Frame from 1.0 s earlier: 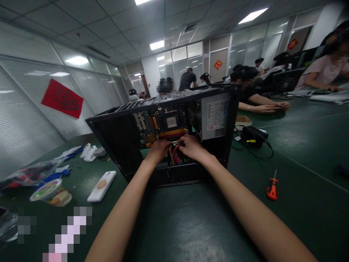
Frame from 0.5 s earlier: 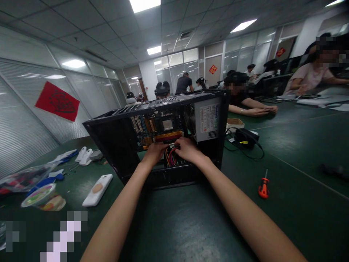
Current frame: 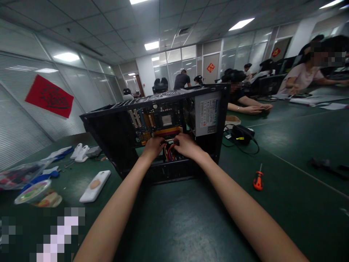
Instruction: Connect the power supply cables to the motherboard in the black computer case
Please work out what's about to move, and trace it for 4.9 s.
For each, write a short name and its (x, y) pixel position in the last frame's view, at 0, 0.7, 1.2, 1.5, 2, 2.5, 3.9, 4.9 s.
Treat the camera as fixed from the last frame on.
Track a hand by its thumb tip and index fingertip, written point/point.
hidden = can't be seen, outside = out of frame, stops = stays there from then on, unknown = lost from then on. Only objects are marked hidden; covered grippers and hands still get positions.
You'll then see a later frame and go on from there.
black computer case: (162, 132) (162, 132) (162, 132) (162, 132) (162, 132) (162, 132) (164, 136) (171, 143)
left hand: (165, 144)/(165, 142) (165, 143)/(163, 147) (167, 145)/(166, 149) (167, 145)/(166, 149) (167, 142)/(164, 147) (166, 141)/(164, 144) (159, 146)/(161, 150) (152, 147)/(156, 152)
right hand: (176, 145)/(174, 144) (174, 143)/(172, 143) (173, 143)/(172, 142) (173, 143)/(172, 142) (173, 142)/(171, 141) (177, 141)/(175, 141) (181, 144)/(187, 145) (176, 204)/(170, 185)

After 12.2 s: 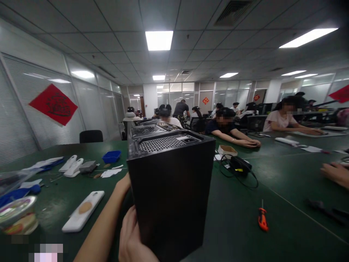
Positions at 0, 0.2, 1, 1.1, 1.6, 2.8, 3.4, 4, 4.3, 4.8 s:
black computer case: (168, 186) (177, 178) (178, 159) (179, 159) (175, 160) (173, 162) (172, 165) (174, 160) stops
multicolored power supply cable bundle: hidden (178, 178) (178, 178) (178, 178) (178, 178) (178, 178) (178, 178) (171, 175) (178, 171) (179, 174)
right hand: (122, 248)/(119, 235) (152, 217)/(154, 198) (192, 187)/(201, 191) (193, 187)/(202, 190) (197, 186)/(205, 187) (198, 189)/(205, 188) (192, 185)/(194, 181) (171, 173)/(169, 174) (175, 166)/(173, 164) (173, 161)/(173, 165)

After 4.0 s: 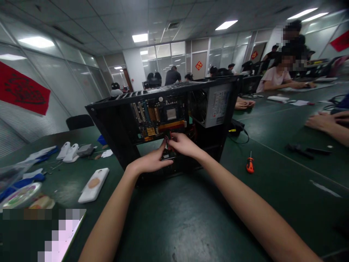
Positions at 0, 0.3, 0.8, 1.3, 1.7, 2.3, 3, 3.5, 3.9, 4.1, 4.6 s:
multicolored power supply cable bundle: (168, 143) (174, 137) (175, 139) (175, 141) (177, 143) (178, 145) (178, 134) (181, 134) (181, 137) (178, 137) (176, 142)
left hand: (173, 162)/(171, 142) (168, 137)/(166, 127) (168, 139)/(167, 128) (166, 140)/(166, 129) (167, 142)/(166, 132) (171, 155)/(170, 136) (167, 143)/(168, 127) (164, 140)/(169, 134) (168, 139)/(171, 133) (165, 138)/(166, 132) (162, 140)/(162, 137)
right hand: (168, 142)/(166, 143) (171, 134)/(168, 133) (168, 129)/(169, 134) (167, 130)/(167, 136) (169, 133)/(168, 140) (169, 150)/(171, 153) (168, 140)/(168, 142) (168, 134)/(165, 133) (176, 116)/(166, 121) (181, 127)/(169, 120) (182, 135)/(179, 132)

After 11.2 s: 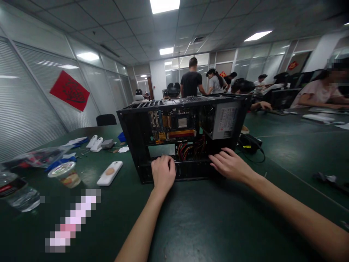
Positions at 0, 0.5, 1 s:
black computer case: (182, 137) (184, 138) (181, 145)
left hand: (171, 160)/(172, 163) (168, 153)/(170, 158) (160, 145)/(164, 153)
right hand: (214, 163)/(213, 158) (211, 163)/(221, 166) (213, 184)/(214, 177)

